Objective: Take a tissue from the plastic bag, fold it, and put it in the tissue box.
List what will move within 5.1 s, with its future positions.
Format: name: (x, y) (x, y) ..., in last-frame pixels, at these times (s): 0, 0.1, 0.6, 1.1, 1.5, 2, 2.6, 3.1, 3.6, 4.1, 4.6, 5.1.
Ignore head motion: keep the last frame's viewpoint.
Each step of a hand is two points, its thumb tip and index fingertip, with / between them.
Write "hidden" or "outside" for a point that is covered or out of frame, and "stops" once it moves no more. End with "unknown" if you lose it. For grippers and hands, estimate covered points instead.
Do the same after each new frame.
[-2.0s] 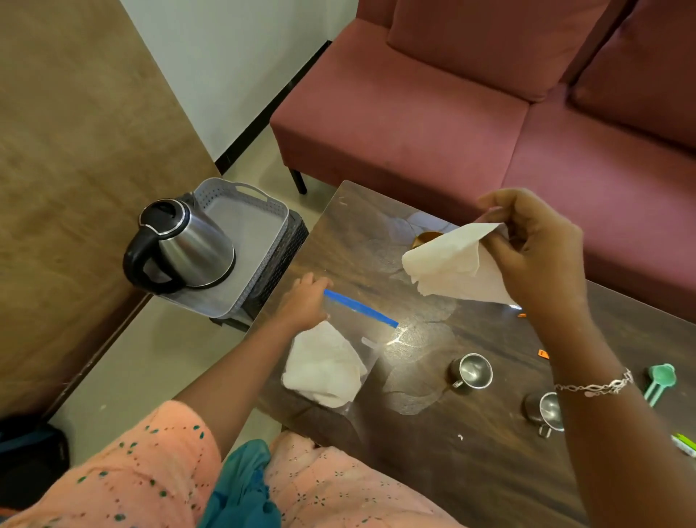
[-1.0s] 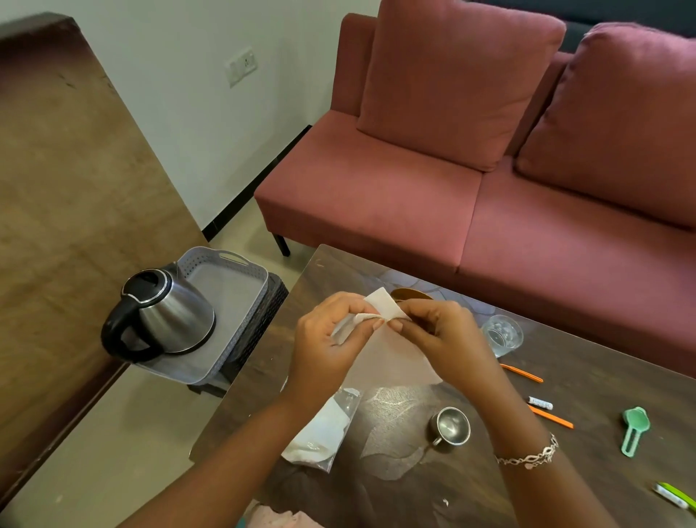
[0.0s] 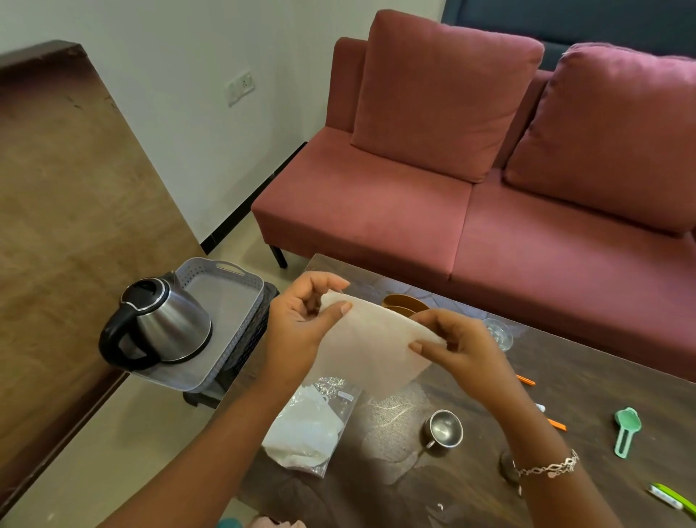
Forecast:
white tissue: (370, 345) (371, 346) (356, 341) (339, 343) (358, 340) (369, 331) (396, 332) (374, 355) (371, 333) (397, 315) (410, 283) (395, 304)
left hand: (352, 301)/(351, 289) (353, 302)/(352, 288) (326, 292)/(322, 278) (297, 295)/(291, 279) (296, 327)/(302, 304) (301, 309)/(304, 313) (369, 326)/(375, 285) (390, 332)/(396, 322) (361, 304)/(362, 293) (360, 355)/(341, 307) (358, 354)/(358, 313) (364, 345)/(363, 311)
right hand: (408, 343)/(403, 324) (411, 344)/(408, 323) (399, 363)/(393, 349) (398, 369)/(392, 360) (422, 350)/(420, 340) (443, 314)/(436, 314) (421, 299)/(408, 312) (418, 284)/(403, 260) (390, 333)/(392, 320) (427, 308)/(419, 299) (435, 279)/(430, 277) (417, 297)/(414, 295)

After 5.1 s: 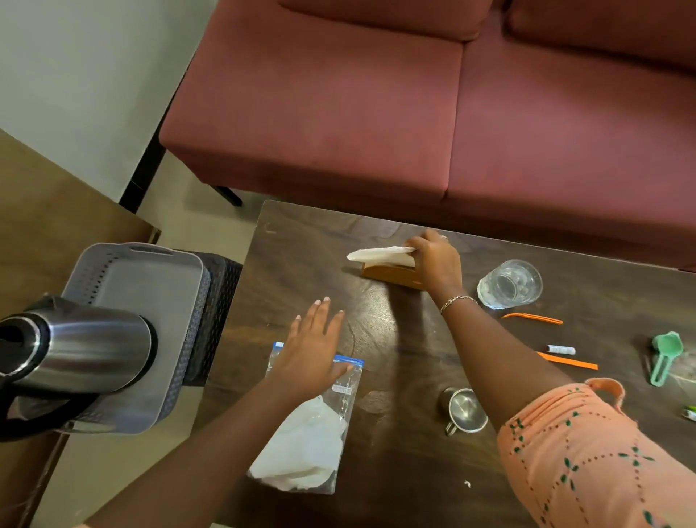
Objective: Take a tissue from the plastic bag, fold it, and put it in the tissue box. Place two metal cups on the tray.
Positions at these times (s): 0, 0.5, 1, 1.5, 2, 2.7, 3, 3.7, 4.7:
white tissue: (384, 257) (390, 259) (401, 258) stops
small metal cup: (464, 410) (464, 410) (464, 410) (464, 410) (464, 410) (464, 410) (465, 409) (450, 397) (167, 283)
small metal cup: (552, 431) (552, 431) (552, 431) (552, 431) (552, 431) (552, 431) (563, 430) (539, 421) (224, 297)
left hand: (353, 351)/(344, 300) (361, 357)/(350, 306) (371, 386)/(350, 324) (415, 434)/(383, 363) (444, 442)/(413, 375) (451, 432)/(457, 443) (446, 426)/(458, 438) (440, 424)/(449, 431) (158, 312)/(155, 314)
right hand: (414, 253)/(409, 249) (418, 257)/(421, 250) (453, 327)/(465, 295) (502, 414)/(519, 379) (561, 451)/(576, 423) (574, 479)/(581, 466) (561, 465)/(561, 462) (517, 447)/(518, 445) (206, 326)/(201, 325)

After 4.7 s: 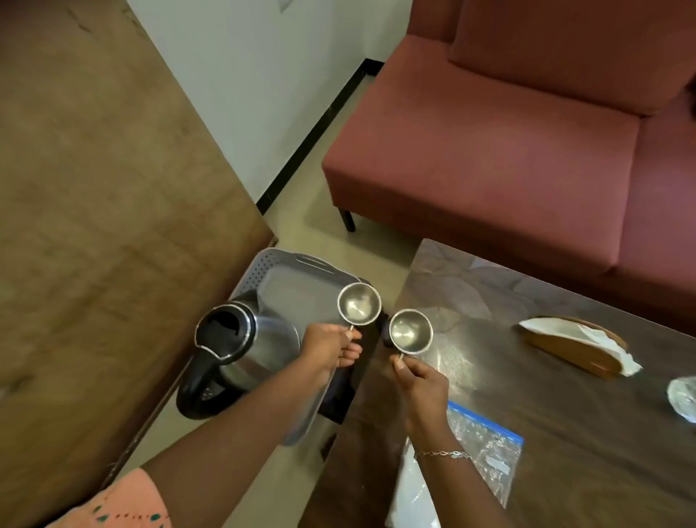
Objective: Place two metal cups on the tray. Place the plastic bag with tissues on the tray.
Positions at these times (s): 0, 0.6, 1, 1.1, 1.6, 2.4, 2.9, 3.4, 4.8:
plastic zip bag with tissues: (468, 470) (468, 470) (468, 470) (468, 470) (468, 470) (468, 470) (468, 470) (468, 470) (570, 523)
small metal cup: (359, 305) (272, 249) (270, 263) (273, 265) (274, 272) stops
small metal cup: (409, 332) (323, 286) (309, 281) stops
left hand: (347, 332)/(354, 335) (255, 271)/(263, 276) (257, 285)/(264, 287) (261, 287)/(268, 289) (263, 293)/(270, 294) (265, 280)/(260, 262) (417, 432)/(412, 380) outside/(443, 495) (502, 416)/(526, 412)
right hand: (389, 358)/(385, 355) (305, 309)/(304, 307) (298, 303)/(298, 300) (298, 303)/(298, 300) (293, 304)/(294, 302) (335, 329)/(340, 307) (474, 430)/(473, 395) (507, 518)/(517, 507) outside

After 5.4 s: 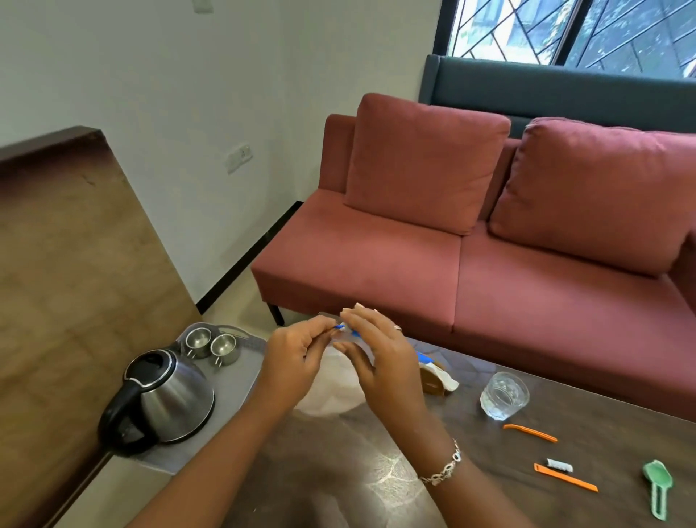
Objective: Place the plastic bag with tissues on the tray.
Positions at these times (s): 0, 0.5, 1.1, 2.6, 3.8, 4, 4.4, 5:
plastic zip bag with tissues: (339, 376) (348, 381) (347, 354) (374, 383) (309, 366) (287, 353) (239, 314) (191, 335)
left hand: (337, 328)/(346, 316) (355, 328)/(368, 330) (320, 289)/(337, 292) (332, 332)/(341, 308) (268, 358)/(260, 328) (252, 341)/(240, 332) (209, 300)/(203, 290) (165, 338)/(163, 322)
right hand: (342, 335)/(341, 314) (371, 330)/(365, 332) (440, 339)/(436, 341) (412, 357)/(415, 332) (354, 347)/(342, 320) (302, 367)/(304, 317) (252, 321)/(254, 313) (206, 338)/(212, 335)

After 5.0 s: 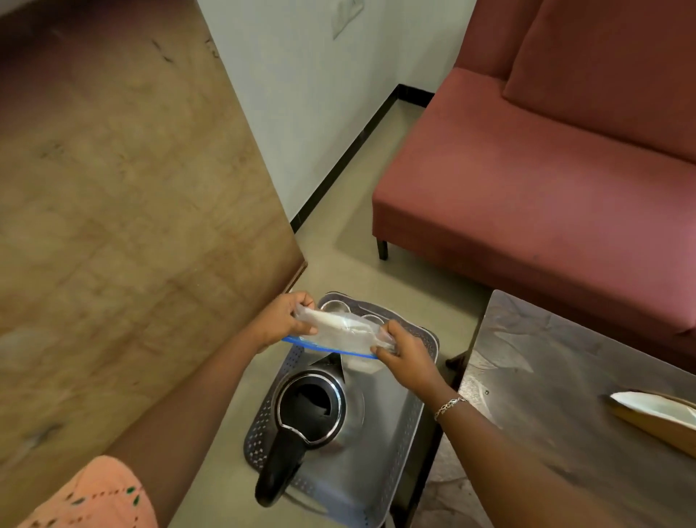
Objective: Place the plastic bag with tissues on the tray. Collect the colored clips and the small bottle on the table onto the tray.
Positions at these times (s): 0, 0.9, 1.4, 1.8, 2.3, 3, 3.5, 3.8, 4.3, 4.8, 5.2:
plastic zip bag with tissues: (343, 332) (333, 354) (339, 358) (339, 360) (348, 365) (352, 367) (353, 365) stops
small metal cup: (373, 321) (373, 321) (373, 321) (373, 321) (370, 337) (364, 331) stops
left hand: (311, 338)/(309, 318) (315, 359)/(330, 333) (336, 333)/(332, 344) (331, 338)/(328, 347) (338, 341)/(345, 341) (344, 349)/(349, 352) (345, 351)/(343, 359) (346, 334)/(344, 339) (414, 410)/(393, 371) outside outside
right hand: (372, 348)/(381, 344) (353, 372)/(351, 343) (349, 334)/(340, 336) (345, 334)/(338, 341) (383, 339)/(394, 338) (384, 333)/(384, 335) (384, 341)/(381, 341) (393, 332)/(394, 344) (474, 411)/(488, 364) outside outside

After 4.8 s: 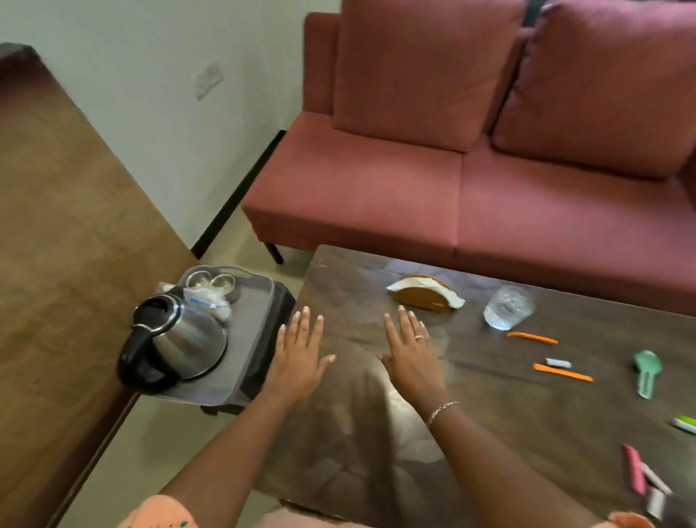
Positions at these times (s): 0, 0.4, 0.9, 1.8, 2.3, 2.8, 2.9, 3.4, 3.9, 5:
curved orange clip: (533, 336) (533, 336) (533, 336) (533, 336) (551, 340) (535, 341) (518, 347) (402, 355) (222, 337) (221, 383)
straight orange clip: (563, 372) (563, 372) (563, 372) (563, 372) (553, 370) (559, 381) (547, 383) (463, 373) (315, 354) (223, 377)
left hand: (341, 346)/(319, 312) (411, 367)/(401, 324) (467, 395)/(460, 348) (559, 360)/(559, 353) (544, 333)/(546, 329) (514, 338)/(516, 336) (511, 342)/(513, 342) (397, 355)/(398, 350) (217, 340)/(220, 339) (203, 387)/(206, 389)
right hand: (382, 367)/(392, 325) (451, 385)/(471, 348) (509, 431)/(537, 398) (619, 413)/(617, 403) (573, 392)/(573, 384) (564, 396)/(566, 389) (566, 400)/(569, 392) (476, 375)/(473, 374) (340, 353)/(331, 351) (235, 359)/(228, 367)

